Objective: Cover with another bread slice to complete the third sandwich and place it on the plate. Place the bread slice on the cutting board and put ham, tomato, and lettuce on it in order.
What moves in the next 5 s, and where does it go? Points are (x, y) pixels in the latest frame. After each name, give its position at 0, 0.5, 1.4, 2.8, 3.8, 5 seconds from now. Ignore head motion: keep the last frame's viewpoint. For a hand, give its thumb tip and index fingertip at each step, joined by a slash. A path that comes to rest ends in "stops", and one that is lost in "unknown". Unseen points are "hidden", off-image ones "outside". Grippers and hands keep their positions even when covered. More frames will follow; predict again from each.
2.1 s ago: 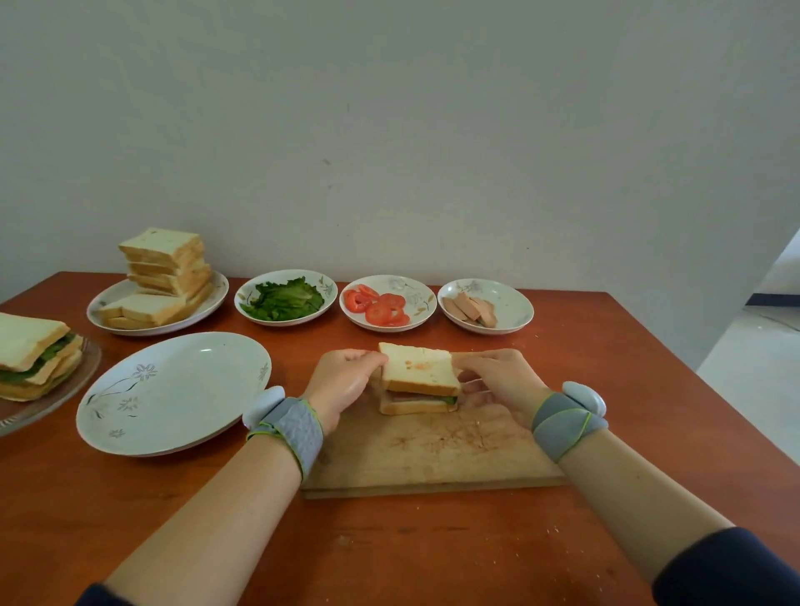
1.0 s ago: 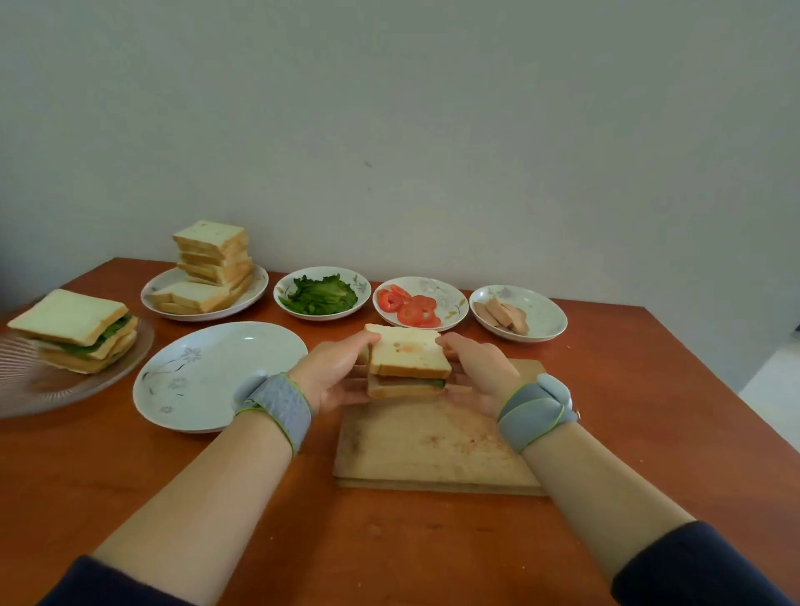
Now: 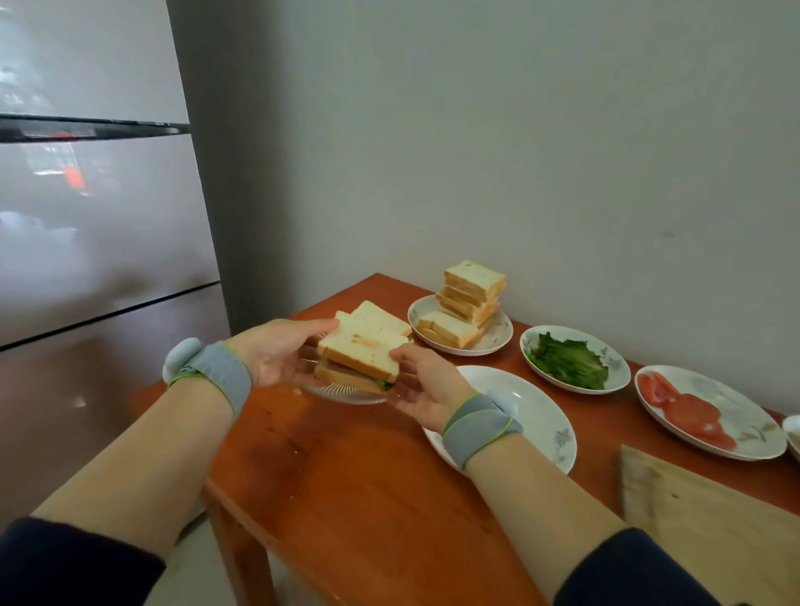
assembled sandwich: (360, 355) (334, 361) stops
notched bread slice: (449, 329) (449, 329) (449, 329) (449, 329) (457, 331) (750, 520)
left hand: (344, 327)/(345, 342) (327, 329)/(321, 340) (336, 338)/(326, 343) (340, 328)/(340, 325) (443, 307)/(447, 314) (729, 502)/(705, 508)
right hand: (386, 359)/(387, 359) (358, 366)/(362, 364) (357, 373)/(362, 368) (395, 339)/(403, 343) (483, 337)/(479, 327) outside

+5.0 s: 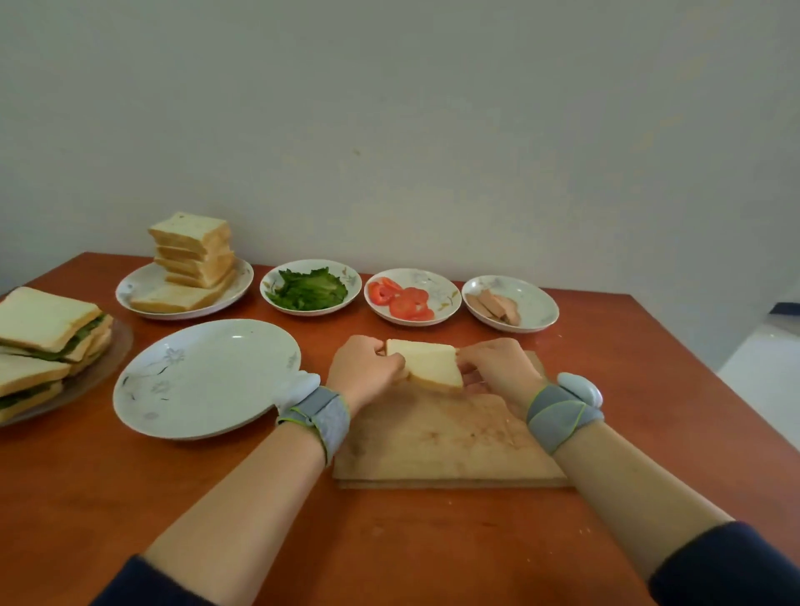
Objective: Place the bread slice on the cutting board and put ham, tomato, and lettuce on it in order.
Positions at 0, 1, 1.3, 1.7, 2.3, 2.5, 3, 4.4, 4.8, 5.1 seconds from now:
notched bread slice: (424, 365) (439, 394) stops
ham slice: hidden hidden hidden hidden (491, 290) (469, 309) (451, 370) (441, 391) stops
ham slice: hidden hidden hidden hidden (515, 309) (511, 319) (491, 356) (435, 374) stops
left hand: (402, 358)/(394, 370) (482, 320)/(478, 312) (503, 298)/(498, 295) (501, 306)/(498, 299) (477, 276)/(475, 275) (449, 290)/(453, 285) (428, 354)/(435, 353) (411, 365)/(413, 355) (420, 367)/(418, 360) (409, 342)/(413, 342)
right hand: (458, 364)/(453, 368) (519, 320)/(518, 320) (512, 315)/(516, 310) (510, 311)/(512, 311) (530, 310)/(525, 311) (525, 317)/(521, 319) (506, 359)/(499, 356) (465, 383)/(448, 383) (463, 385)/(458, 384) (454, 335)/(451, 334)

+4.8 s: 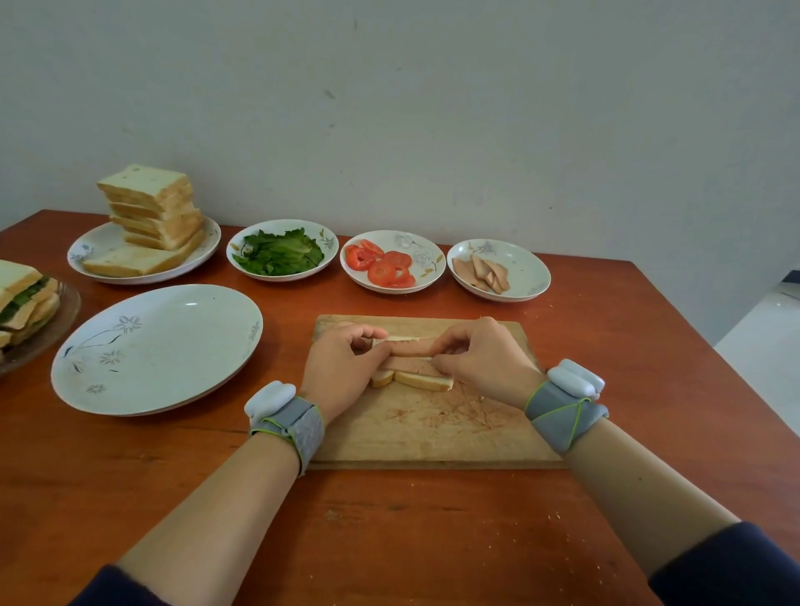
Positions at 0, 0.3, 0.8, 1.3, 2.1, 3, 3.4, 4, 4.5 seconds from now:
tomato slice: (382, 274) (382, 274) (382, 274) (384, 275) (384, 308) (395, 354) stops
ring-shaped tomato slice: hidden hidden (405, 278) (406, 278) (418, 304) (431, 354) stops
left hand: (391, 340)/(390, 332) (380, 312)/(385, 312) (382, 260)/(385, 257) (390, 271)/(379, 263) (389, 296)/(390, 295) (404, 337)/(406, 335) (393, 321)/(396, 321) (263, 250)/(271, 244) (279, 244)/(286, 239)
right hand: (436, 359)/(430, 358) (429, 305)/(426, 304) (415, 266)/(412, 274) (398, 267)/(415, 266) (419, 292)/(427, 296) (431, 354)/(447, 352) (427, 323)/(438, 327) (320, 254)/(322, 250) (300, 245)/(304, 250)

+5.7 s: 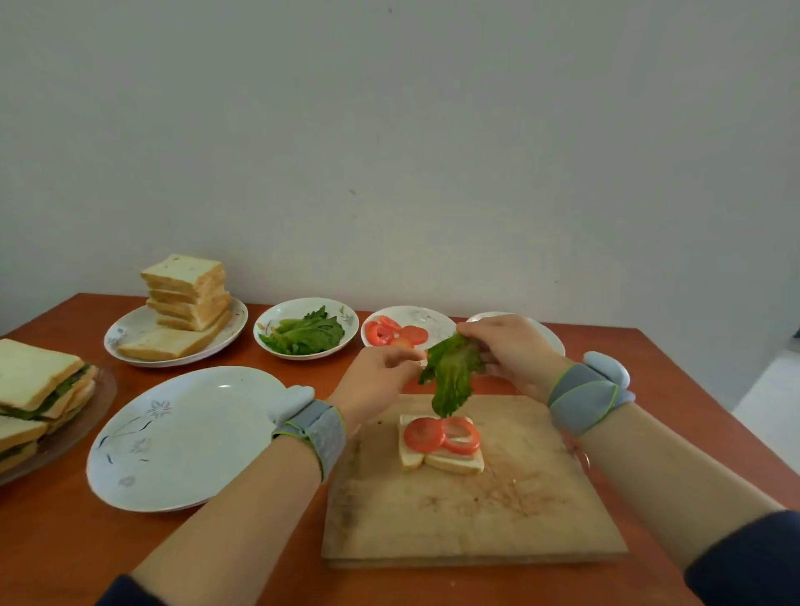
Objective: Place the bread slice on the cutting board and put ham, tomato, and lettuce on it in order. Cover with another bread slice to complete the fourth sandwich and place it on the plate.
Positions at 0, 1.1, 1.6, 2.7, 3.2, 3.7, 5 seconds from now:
lettuce leaf: (451, 369) (449, 431) (439, 435) hidden hidden hidden (436, 456)
bread slice: (166, 341) (166, 341) (166, 341) (166, 341) (187, 338) (178, 335) (443, 422)
left hand: (420, 363)/(432, 357) (431, 428)/(435, 406) (415, 421)/(432, 393) (190, 352)/(203, 341) (149, 337)/(147, 337) (143, 314)/(142, 328) (421, 414)/(402, 380)
right hand: (454, 327)/(456, 338) (465, 405)/(468, 422) (459, 413)/(459, 403) (255, 356)/(265, 351) (193, 349)/(192, 357) (200, 345)/(183, 356) (473, 422)/(471, 416)

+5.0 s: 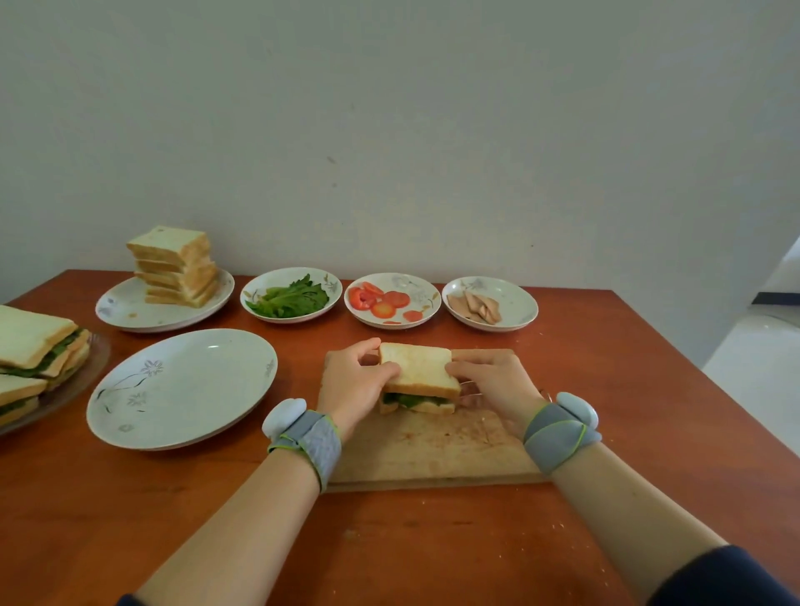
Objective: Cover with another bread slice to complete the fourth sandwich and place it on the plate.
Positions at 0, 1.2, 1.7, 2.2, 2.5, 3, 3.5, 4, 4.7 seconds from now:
notched bread slice: (418, 405) (391, 399) (208, 377) outside outside outside outside outside outside
lettuce leaf: (412, 400) (384, 393) (198, 375) outside outside outside outside outside outside
bread slice: (419, 370) (393, 366) (207, 340) outside outside outside outside stops
left hand: (397, 362)/(381, 334) (379, 353)/(370, 360) (183, 331)/(185, 339) outside outside outside outside outside outside
right hand: (445, 368)/(445, 364) (415, 366)/(417, 369) (238, 335)/(241, 345) (29, 312)/(48, 326) outside/(6, 347) outside outside outside outside

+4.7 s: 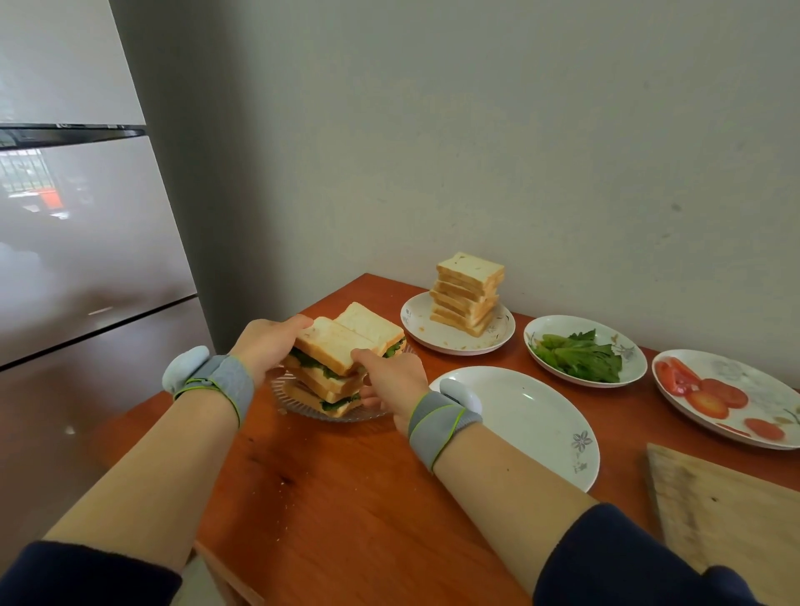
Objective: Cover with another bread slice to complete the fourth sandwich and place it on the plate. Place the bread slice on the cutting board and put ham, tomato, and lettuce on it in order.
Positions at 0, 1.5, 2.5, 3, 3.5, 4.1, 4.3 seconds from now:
notched bread slice: (325, 377) (343, 374) stops
speckled bread slice: (470, 269) (470, 269) (479, 268) (536, 290) (723, 469) outside outside
left hand: (310, 316)/(302, 334) (327, 280)/(328, 290) (456, 261)/(445, 253) (505, 284)/(504, 275) (703, 470)/(667, 426) outside outside/(790, 512)
right hand: (352, 351)/(365, 370) (395, 323)/(412, 341) (487, 293)/(486, 272) (567, 304)/(563, 296) (764, 474)/(769, 467) outside outside

